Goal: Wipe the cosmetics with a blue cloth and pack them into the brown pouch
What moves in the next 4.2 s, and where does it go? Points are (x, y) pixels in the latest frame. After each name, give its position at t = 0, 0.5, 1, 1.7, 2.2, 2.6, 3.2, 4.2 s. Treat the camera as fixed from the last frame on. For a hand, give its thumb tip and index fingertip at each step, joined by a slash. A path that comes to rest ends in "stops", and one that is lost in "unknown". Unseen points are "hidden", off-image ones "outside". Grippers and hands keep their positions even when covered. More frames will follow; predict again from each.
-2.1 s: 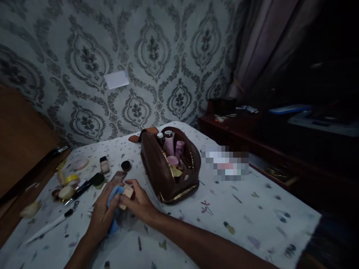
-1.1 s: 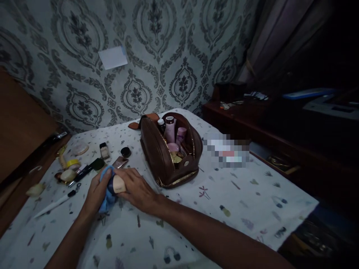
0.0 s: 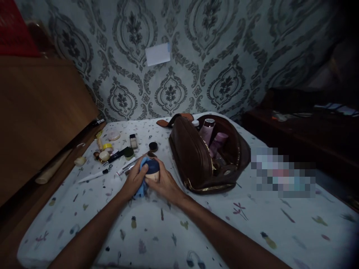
blue cloth: (142, 182) (142, 182) (140, 172) (150, 163) (147, 164) (146, 163) (139, 186) (149, 165)
cream jar with dark blue lid: (153, 171) (155, 168) (159, 163) (151, 173) (149, 175) (149, 175) (151, 170) (155, 168)
left hand: (148, 162)/(152, 156) (149, 167)/(148, 157) (144, 161)/(146, 158) (145, 162)/(151, 165) (144, 160)/(143, 170) (144, 158)/(144, 168) (143, 156)/(147, 164) (157, 174)/(152, 156)
right hand: (146, 178)/(152, 157) (148, 172)/(157, 156) (157, 162)/(158, 157) (145, 180)/(150, 168) (143, 185)/(149, 170) (144, 185)/(148, 166) (144, 181)/(157, 154) (155, 165)/(158, 162)

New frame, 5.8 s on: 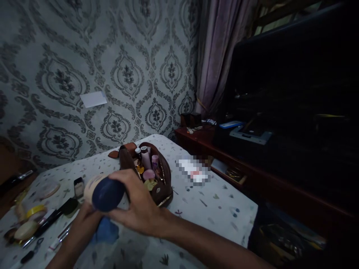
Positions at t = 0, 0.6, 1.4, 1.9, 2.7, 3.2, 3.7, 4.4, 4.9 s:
blue cloth: (106, 231) (126, 189) (128, 188) (129, 187) (129, 188) (125, 197) (96, 225) (71, 236) (67, 232)
cream jar with dark blue lid: (104, 192) (134, 154) hidden hidden (133, 154) stops
green jar with dark lid: (70, 207) (70, 207) (70, 207) (70, 207) (70, 207) (70, 207) (70, 207) (70, 207) (81, 207)
left hand: (110, 192)/(113, 194) (131, 188)/(133, 179) (132, 188)/(134, 177) (133, 187)/(135, 176) (132, 187)/(137, 174) (122, 201)/(125, 182) (88, 225)/(96, 212) (57, 239)/(74, 220) (72, 203)/(73, 196)
right hand: (101, 210)/(106, 177) (134, 160)/(131, 148) (131, 157)/(131, 151) (133, 156)/(133, 152) (145, 191)/(146, 192) (147, 205)/(138, 192) (127, 209)/(115, 201) (94, 238)/(84, 243) (95, 234)/(87, 237)

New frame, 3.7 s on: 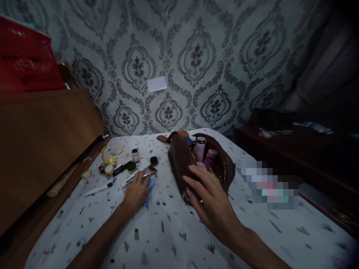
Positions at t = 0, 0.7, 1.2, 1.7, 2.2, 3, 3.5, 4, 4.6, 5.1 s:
blue cloth: (150, 188) (134, 187) (130, 183) (136, 171) (143, 186) (151, 181) (147, 195) (146, 195) (145, 195) (148, 184)
green jar with dark lid: (131, 166) (131, 166) (138, 170) (146, 174) (154, 179) (156, 186) (156, 184) (153, 185) (153, 185) (156, 181)
left hand: (145, 186)/(150, 179) (127, 185)/(136, 177) (135, 166)/(135, 161) (141, 163)/(142, 157) (143, 166)/(147, 164) (153, 178)/(158, 177) (151, 171)/(154, 181) (148, 171)/(153, 181) (149, 173)/(151, 182) (151, 174)/(153, 174)
right hand: (190, 188)/(181, 178) (151, 197)/(144, 196) (151, 195)/(145, 194) (151, 191)/(148, 184) (151, 185)/(154, 177) (152, 184)/(152, 187) (152, 192)/(153, 178) (156, 181)/(155, 178) (154, 184)/(155, 176) (154, 185)/(157, 171)

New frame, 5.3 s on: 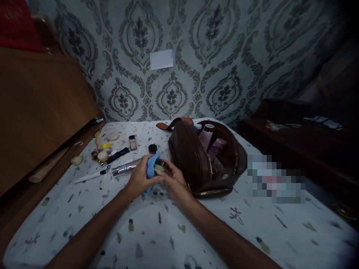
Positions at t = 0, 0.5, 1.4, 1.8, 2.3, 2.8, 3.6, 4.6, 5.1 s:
blue cloth: (151, 168) (150, 167) (151, 167) (149, 169) (145, 186) (147, 188) (171, 185) (164, 156) (167, 180)
green jar with dark lid: (160, 167) (158, 168) (158, 169) (156, 171) (152, 171) (156, 173) (186, 159) (169, 169) (167, 179)
left hand: (162, 173)/(155, 156) (157, 168)/(158, 156) (159, 173)/(160, 159) (154, 164)/(156, 163) (147, 156)/(153, 163) (148, 160)/(150, 160) (180, 145)/(171, 151) (169, 152)/(164, 160) (167, 167)/(172, 167)
right hand: (157, 170)/(159, 159) (163, 164)/(162, 164) (163, 164)/(160, 169) (155, 170)/(156, 168) (152, 180)/(151, 163) (152, 181)/(154, 164) (188, 168)/(186, 149) (161, 179)/(168, 158) (161, 184)/(165, 174)

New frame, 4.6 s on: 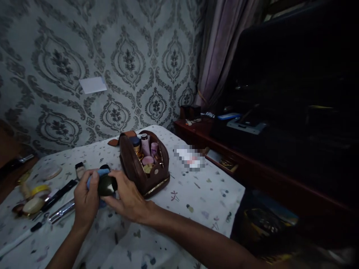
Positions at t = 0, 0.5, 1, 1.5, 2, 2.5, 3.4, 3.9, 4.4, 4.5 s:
blue cloth: (96, 176) (108, 196) (109, 189) (98, 220) (100, 220) (103, 207) (117, 195) (125, 192) (125, 175) (124, 175)
green jar with dark lid: (107, 185) (114, 194) (110, 200) (105, 206) (108, 203) (109, 198) (128, 182) (147, 168) (147, 146) (138, 146)
left hand: (97, 171)/(100, 179) (104, 184)/(114, 181) (112, 193)/(121, 189) (105, 186)/(116, 194) (106, 183)/(115, 192) (102, 181)/(108, 189) (120, 167)/(124, 173) (133, 161)/(139, 155) (132, 167)/(137, 160) (132, 167)/(137, 160)
right hand: (100, 198)/(103, 175) (108, 202)/(111, 190) unknown

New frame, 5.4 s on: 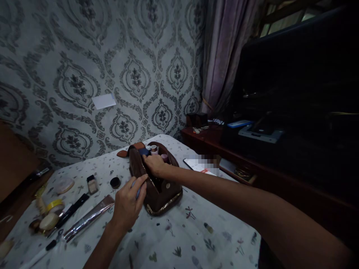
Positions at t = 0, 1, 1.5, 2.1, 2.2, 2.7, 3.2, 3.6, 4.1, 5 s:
blue cloth: (137, 194) (137, 196) (115, 209) (90, 225) (88, 222) (57, 222) (66, 196) (99, 204) (100, 207) (83, 237)
small jar with yellow lid: (55, 206) (55, 206) (55, 206) (55, 206) (55, 206) (72, 202) (89, 197) (104, 193) (106, 200) (104, 204)
left hand: (145, 184)/(149, 176) (141, 193)/(140, 176) (100, 209)/(105, 204) (91, 199)/(93, 197) (85, 197)/(88, 196) (59, 201)/(59, 206) (73, 190)/(69, 194) (106, 196)/(103, 192) (107, 201)/(106, 200) (76, 220)/(82, 212)
right hand: (150, 165)/(145, 160) (152, 176)/(150, 179) (149, 184)/(144, 184) (115, 227)/(111, 232) (114, 226)/(111, 232) (119, 229)/(112, 230) (119, 230)/(112, 230) (120, 228)/(114, 228) (121, 224)/(115, 228) (118, 225)/(115, 230)

